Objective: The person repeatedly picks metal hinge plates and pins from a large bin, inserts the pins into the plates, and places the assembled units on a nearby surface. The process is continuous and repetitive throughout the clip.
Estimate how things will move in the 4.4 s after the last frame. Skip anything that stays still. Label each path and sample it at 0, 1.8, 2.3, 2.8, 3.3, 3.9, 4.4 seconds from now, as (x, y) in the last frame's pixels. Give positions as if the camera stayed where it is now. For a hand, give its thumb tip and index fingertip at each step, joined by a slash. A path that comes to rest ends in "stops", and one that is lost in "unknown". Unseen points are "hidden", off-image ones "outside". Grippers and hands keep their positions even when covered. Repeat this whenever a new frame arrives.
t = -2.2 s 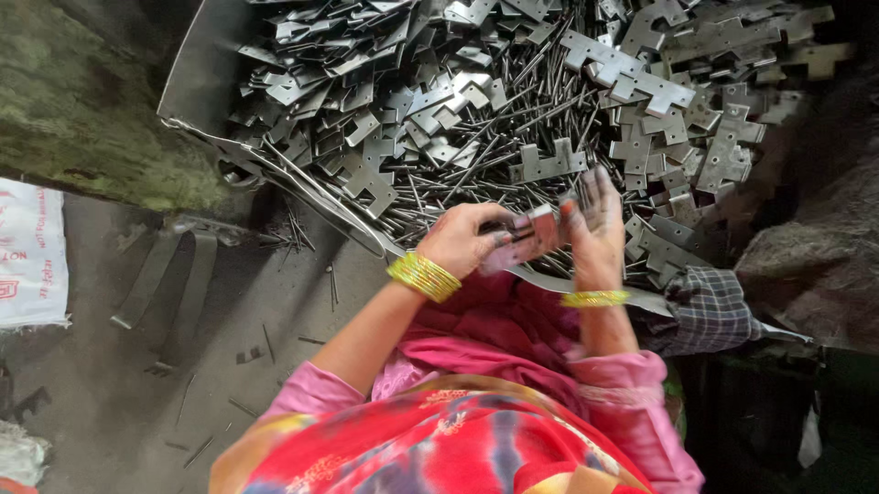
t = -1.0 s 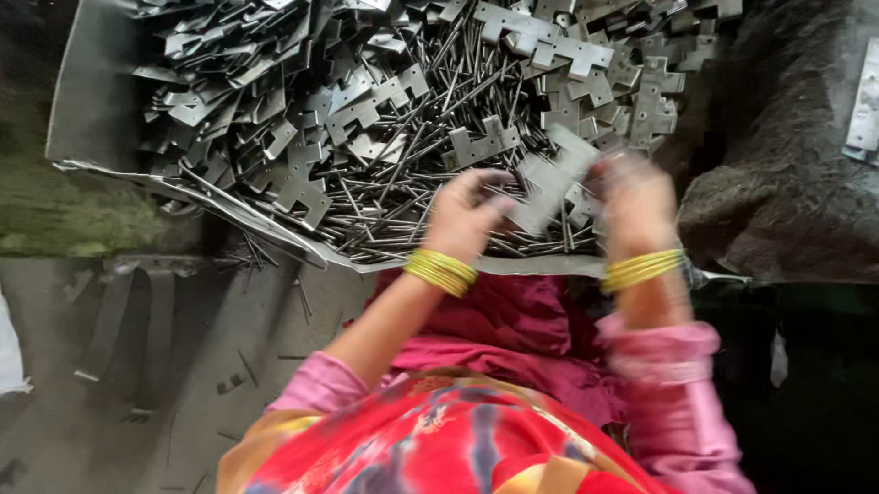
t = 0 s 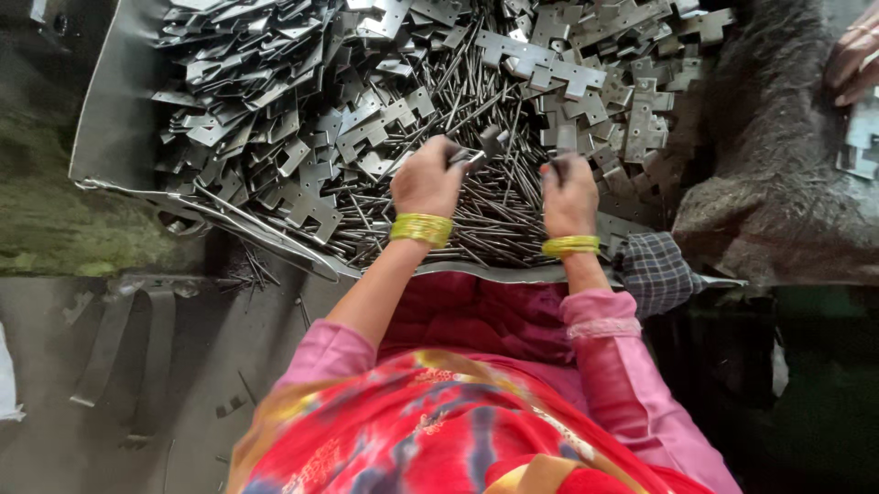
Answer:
notched steel hinge plate: (478, 151) hidden (865, 113) (865, 113) (865, 113) hidden hidden
notched steel hinge plate: hidden (420, 102) (564, 179) (645, 140) (696, 209) (539, 242) (490, 220)
left hand: (456, 165)/(453, 158) (411, 109)/(411, 103) (469, 188)/(469, 180) (522, 203)/(527, 199) (576, 195)/(569, 188) (561, 198)/(564, 182) (476, 238)/(479, 230)

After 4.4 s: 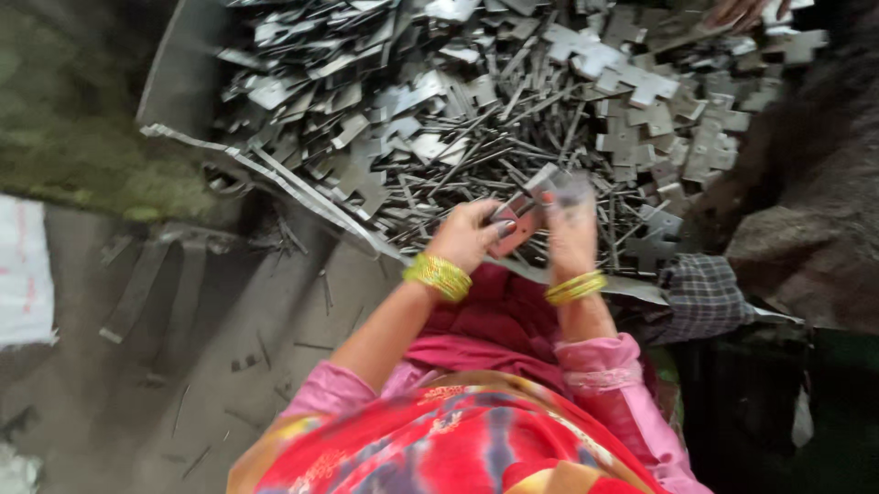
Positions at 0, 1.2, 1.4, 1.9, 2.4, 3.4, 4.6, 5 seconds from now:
notched steel hinge plate: (529, 209) outside outside outside outside hidden hidden hidden
notched steel hinge plate: hidden (579, 160) (560, 170) (614, 196) (782, 230) (514, 209) outside outside
left hand: (510, 227)/(513, 220) (584, 162)/(551, 159) (574, 173)/(552, 181) (580, 201)/(578, 188) (644, 240)/(648, 232) (497, 236)/(499, 212) (528, 143)/(535, 121) (508, 187)/(512, 175)
right hand: (539, 201)/(541, 184) (560, 205)/(575, 163) (539, 200)/(538, 176) (623, 185)/(598, 181) (788, 225)/(790, 204) (538, 200)/(567, 168) unknown

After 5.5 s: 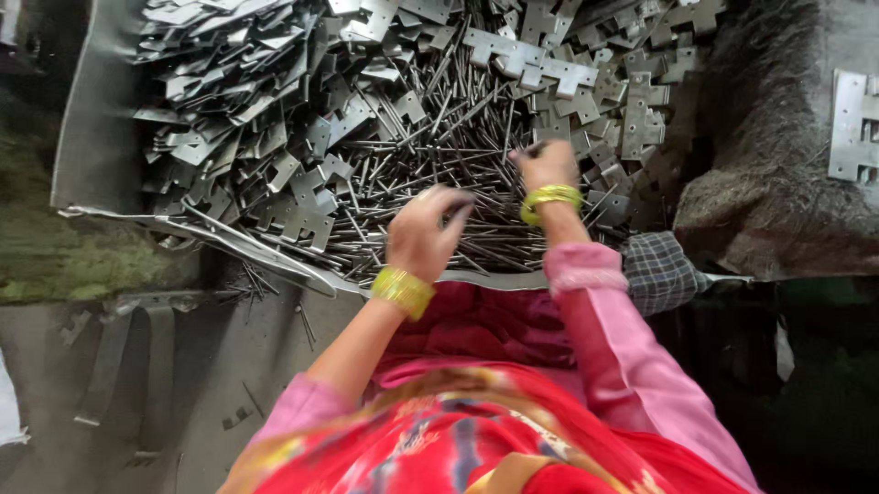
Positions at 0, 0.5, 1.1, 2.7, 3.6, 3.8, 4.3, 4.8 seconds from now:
notched steel hinge plate: (529, 158) (626, 217) (495, 254) (862, 116) stops
notched steel hinge plate: hidden hidden hidden (490, 106) (624, 123) (740, 137) (461, 206) (463, 204)
notched steel hinge plate: hidden (570, 130) (570, 130) (570, 130) (570, 130) (569, 107) (517, 119) (568, 196)
left hand: (466, 209)/(466, 201) (543, 148)/(547, 140) (485, 241)/(468, 222) (463, 83)/(454, 85) (529, 169)/(526, 169) (582, 148)/(581, 140) (441, 209)/(443, 193) (443, 210)/(437, 187)
right hand: (513, 157)/(528, 160) (618, 194)/(613, 186) (512, 218)/(495, 209) (716, 59)/(747, 32) (599, 130)/(604, 131) (704, 139)/(689, 144) (507, 138)/(526, 139) (561, 167)/(551, 168)

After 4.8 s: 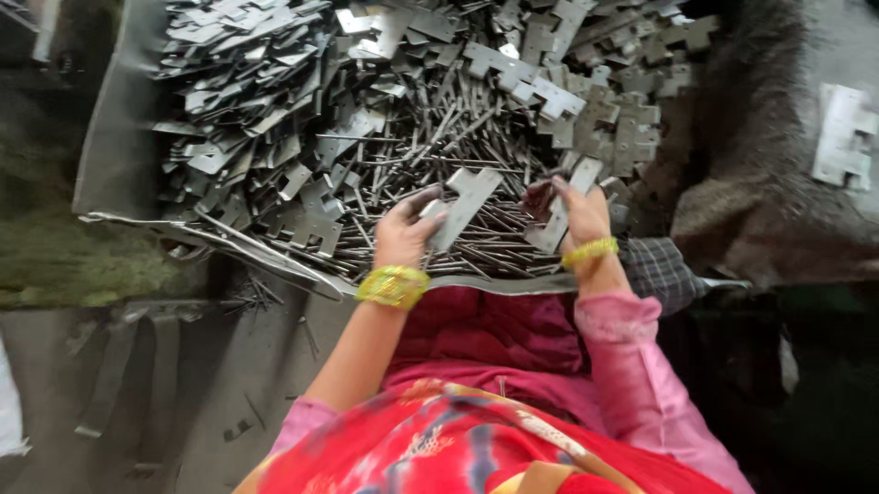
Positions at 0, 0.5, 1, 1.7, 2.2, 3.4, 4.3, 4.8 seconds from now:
notched steel hinge plate: (463, 209) (537, 239) (445, 276) outside (854, 127) stops
notched steel hinge plate: (566, 203) (546, 244) (474, 271) (866, 85) hidden hidden hidden hidden
notched steel hinge plate: hidden hidden hidden (335, 199) (501, 155) (758, 189) (595, 214) (575, 204)
left hand: (444, 215)/(438, 193) (532, 237)/(511, 211) (455, 268)/(460, 246) (330, 224)/(312, 211) (483, 190)/(501, 165) (551, 126)/(525, 130) (579, 107)/(558, 101) (511, 151)/(496, 149)
right hand: (559, 175)/(549, 176) (562, 196)/(543, 190) (481, 235)/(477, 214) (842, 123)/outside unknown

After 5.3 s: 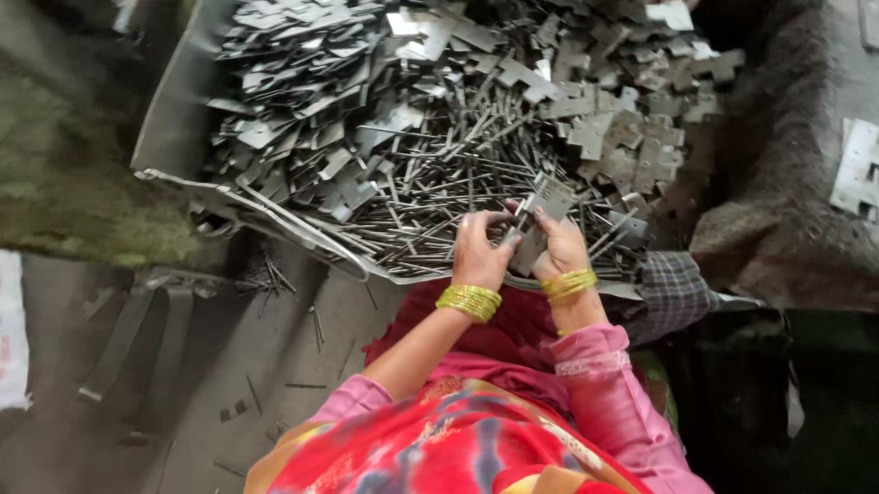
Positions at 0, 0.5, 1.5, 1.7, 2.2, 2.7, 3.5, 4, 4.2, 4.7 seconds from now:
notched steel hinge plate: (538, 224) (518, 253) outside stops
notched steel hinge plate: hidden hidden (546, 141) (573, 170) (544, 177) (661, 220) (572, 242) (492, 251) (499, 254) outside
left hand: (515, 238)/(505, 223) (490, 224)/(495, 217) (518, 107)/(500, 68) (576, 159)/(555, 119) (472, 159)/(467, 151) (601, 147)/(572, 137) (544, 234)/(543, 223) (482, 264)/(485, 242) (473, 245)/(483, 215) (336, 182)/(321, 172)
right hand: (544, 203)/(523, 198) (542, 250)/(539, 238) (748, 161)/(802, 130) (563, 199)/(570, 174) (560, 181)/(558, 184) (669, 201)/(651, 202) (612, 221)/(573, 210) (528, 232)/(548, 201) (514, 279)/(514, 270) outside

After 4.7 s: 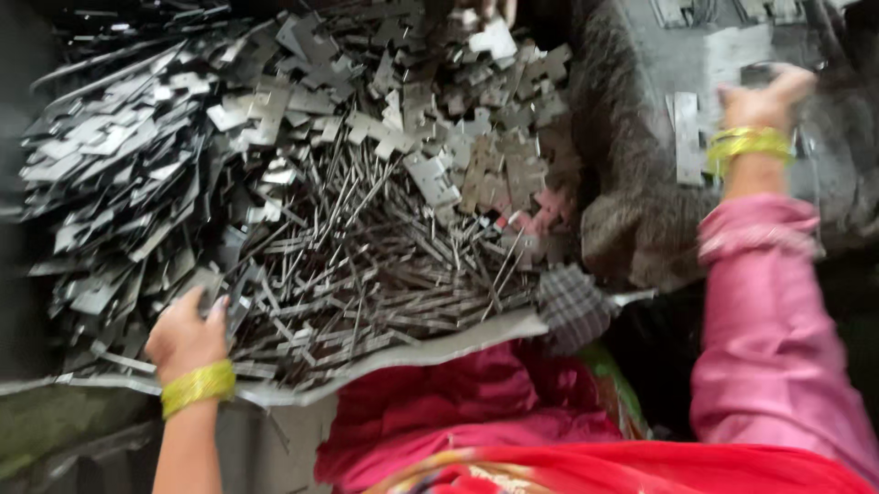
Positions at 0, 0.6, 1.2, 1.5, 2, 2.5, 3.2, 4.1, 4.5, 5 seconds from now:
notched steel hinge plate: (742, 66) (706, 167) (706, 167) (706, 167) (706, 167) (706, 167) (706, 167) hidden hidden hidden
notched steel hinge plate: (203, 291) (357, 289) (402, 231) (495, 224) (500, 274) (458, 315) (454, 313) (711, 158) stops
notched steel hinge plate: hidden hidden (340, 277) (340, 277) (340, 277) (340, 277) (340, 277) (370, 236) (432, 284) (475, 203)
left hand: (219, 305)/(200, 299) (364, 330)/(347, 317) (373, 370)/(369, 356) (412, 239)/(405, 229) (411, 220)/(409, 214) (434, 319)/(420, 306) (428, 311)/(430, 294) (336, 250)/(329, 242) (427, 315)/(429, 305) (386, 291)/(389, 281)
right hand: (712, 97)/(767, 76) (497, 238)/(479, 246) (419, 227)/(419, 225) (478, 226)/(479, 222) (494, 261)/(485, 240) (485, 277)/(447, 272) (469, 324)/(463, 302) (540, 160)/(543, 152) (452, 247)/(432, 230) (466, 220)/(491, 218)

